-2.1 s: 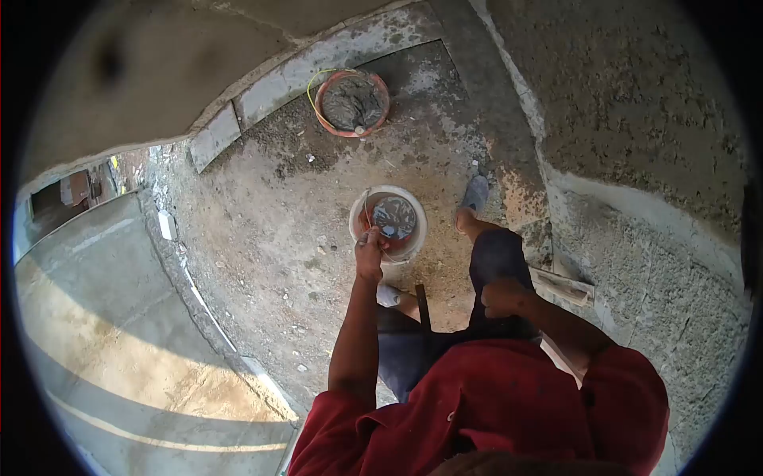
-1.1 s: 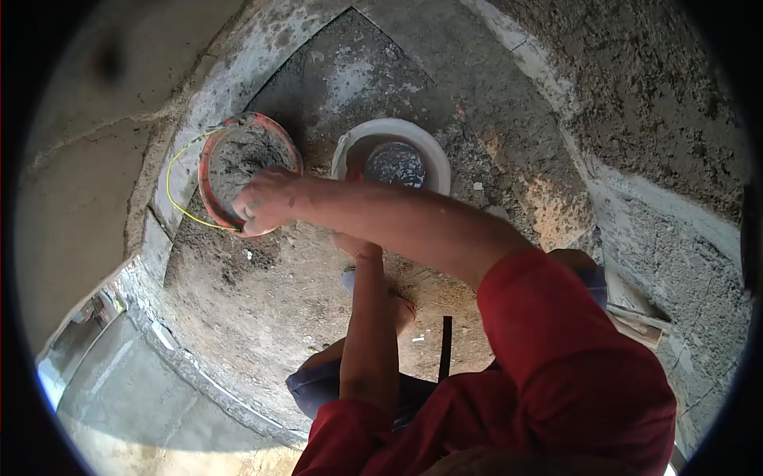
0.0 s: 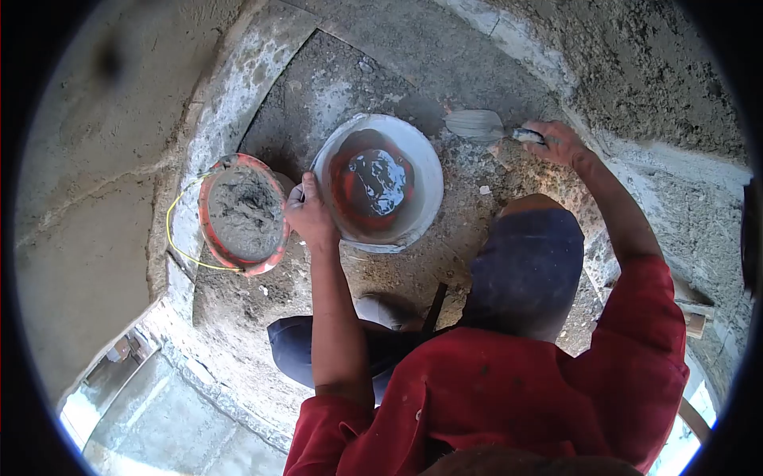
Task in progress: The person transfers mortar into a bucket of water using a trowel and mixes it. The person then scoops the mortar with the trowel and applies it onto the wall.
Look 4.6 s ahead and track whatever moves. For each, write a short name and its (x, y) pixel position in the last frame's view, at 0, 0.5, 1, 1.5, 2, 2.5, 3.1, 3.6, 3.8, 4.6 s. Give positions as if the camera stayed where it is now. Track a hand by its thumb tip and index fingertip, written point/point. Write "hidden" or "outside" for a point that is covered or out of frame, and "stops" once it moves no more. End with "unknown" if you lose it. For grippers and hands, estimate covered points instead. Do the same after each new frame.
white bucket with orange interior: (377, 182) (379, 179) (379, 173) (379, 174) (374, 185) (376, 203) (377, 162) (406, 141) (410, 139) (395, 143)
metal trowel with dark handle: (494, 129) (415, 67) (401, 56) (449, 48) (457, 131) (434, 118) (525, 172) (509, 98) (504, 88) (521, 150)
left hand: (306, 174)/(320, 188) (309, 173)/(322, 191) (312, 163)/(324, 185) (310, 169)/(323, 191) (302, 183)/(319, 203) (305, 201)/(324, 220) (299, 164)/(314, 161) (336, 124)/(347, 124) (343, 119)/(354, 120) (321, 132)/(338, 133)
right hand: (525, 146)/(521, 127) (436, 77)/(445, 65) (426, 69)/(430, 53) (474, 70)/(476, 76) (473, 165)/(477, 150) (451, 129)/(447, 139) (546, 201)/(545, 189) (516, 114)/(522, 107) (507, 101)/(517, 91) (540, 165)/(538, 155)

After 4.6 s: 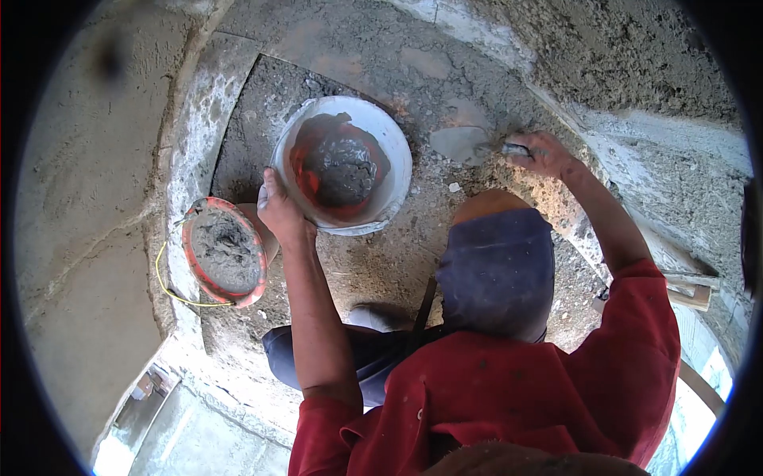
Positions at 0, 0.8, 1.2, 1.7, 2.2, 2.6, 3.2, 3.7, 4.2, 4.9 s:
metal trowel with dark handle: (477, 145) (404, 54) (439, 111) (415, 42) (407, 132) (534, 186) (489, 93) (397, 139) (544, 165) (531, 129)
left hand: (266, 170)/(285, 166) (270, 186)/(288, 181) (266, 178)/(285, 174) (270, 177)/(287, 169) (267, 178)/(285, 171) (265, 183)/(278, 175) (280, 181)/(295, 174) (271, 184)/(285, 176) (267, 192)/(279, 184) (267, 194)/(279, 186)
right hand: (506, 154)/(503, 142) (422, 57)/(415, 70) (462, 110)/(463, 94) (429, 56)/(443, 41) (455, 166)/(451, 142) (558, 202)/(558, 192) (504, 108)/(516, 92) (451, 171)/(440, 149) (523, 186)/(535, 181) (509, 148)/(513, 145)

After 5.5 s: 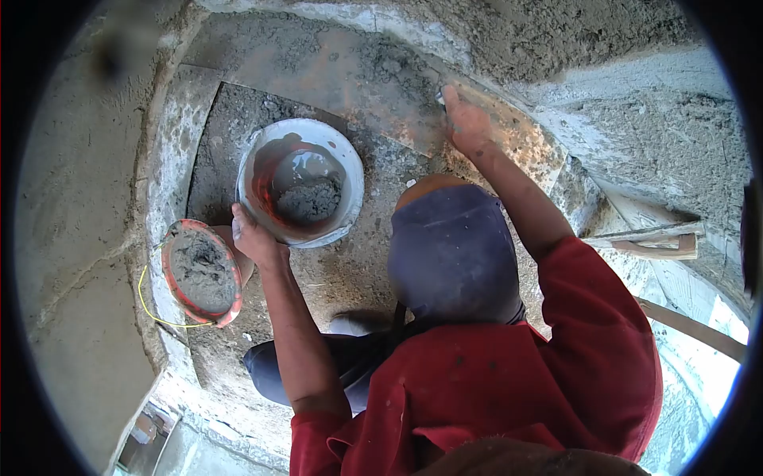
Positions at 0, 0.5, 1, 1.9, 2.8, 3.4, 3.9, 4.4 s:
metal trowel with dark handle: (434, 87) (499, 173) (421, 78) (394, 129) (362, 79) (508, 118) (326, 39) (308, 32)
left hand: (233, 206)/(247, 199) (232, 205)/(245, 198) (238, 200)/(252, 192) (237, 202)/(251, 193) (240, 191)/(256, 183) (234, 204)/(251, 196) (234, 202)/(250, 196) (230, 194)/(244, 185)
right hand: (444, 117)/(448, 97) (524, 188)/(520, 175) (434, 88)/(440, 69) (418, 133)/(417, 118) (394, 117)/(390, 97) (525, 140)/(522, 127) (336, 45)/(347, 32) (346, 62)/(346, 45)

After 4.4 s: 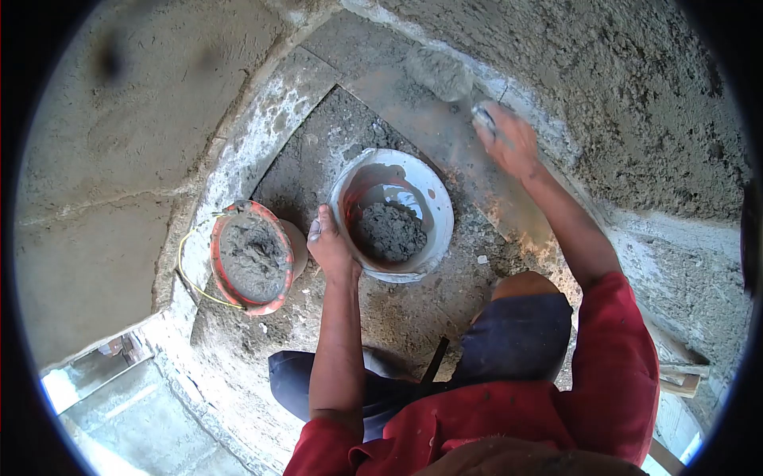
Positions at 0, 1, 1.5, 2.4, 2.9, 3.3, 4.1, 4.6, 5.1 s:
white bucket with orange interior: (391, 215) (386, 216) (385, 217) (384, 206) (382, 209) (382, 209) (387, 208) (373, 224) (372, 235)
metal trowel with dark handle: (451, 83) (418, 67) (432, 180) (407, 55) (373, 63) (409, 57) (429, 76) (414, 122) (404, 248)
left hand: (321, 207)/(336, 204) (319, 222)/(335, 220) (313, 213)/(332, 210) (323, 207)/(339, 211) (318, 217)/(335, 218) (320, 214)/(335, 215) (319, 211)/(337, 211) (306, 221)/(326, 214) (314, 226)/(335, 226)
right hand: (476, 130)/(480, 112) (422, 77)/(438, 67) (480, 202)/(480, 180) (427, 91)/(431, 73) (378, 65)/(391, 65) (419, 75)/(431, 66) (430, 100)/(443, 90) (466, 144)/(457, 120) (425, 256)/(421, 234)

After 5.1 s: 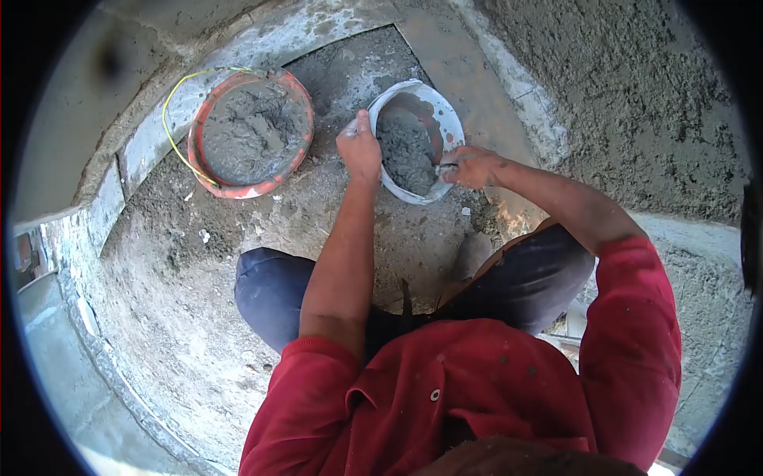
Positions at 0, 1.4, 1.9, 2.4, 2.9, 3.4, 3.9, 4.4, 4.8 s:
metal trowel with dark handle: (427, 168) (416, 156) (415, 128) (432, 162) (420, 143) (410, 135) (428, 156) (430, 131) (431, 159)
right hand: (448, 178)/(445, 161) (445, 162)/(439, 150) (457, 132)/(442, 125) (447, 166)/(448, 155) (444, 145)/(435, 135) (442, 149)/(433, 143) (450, 173)/(448, 161) (465, 126)/(464, 122) (446, 162)/(447, 150)

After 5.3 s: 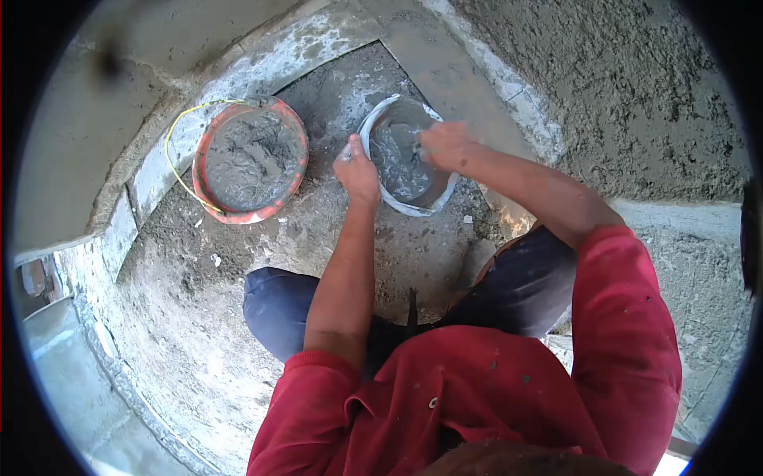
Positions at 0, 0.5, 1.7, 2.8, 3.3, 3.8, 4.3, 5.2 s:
white bucket with orange interior: (408, 155) (386, 162) hidden hidden hidden hidden hidden hidden
metal trowel with dark handle: (411, 146) (400, 158) hidden hidden hidden hidden hidden hidden
left hand: (351, 135)/(367, 141) (341, 172)/(348, 175) unknown

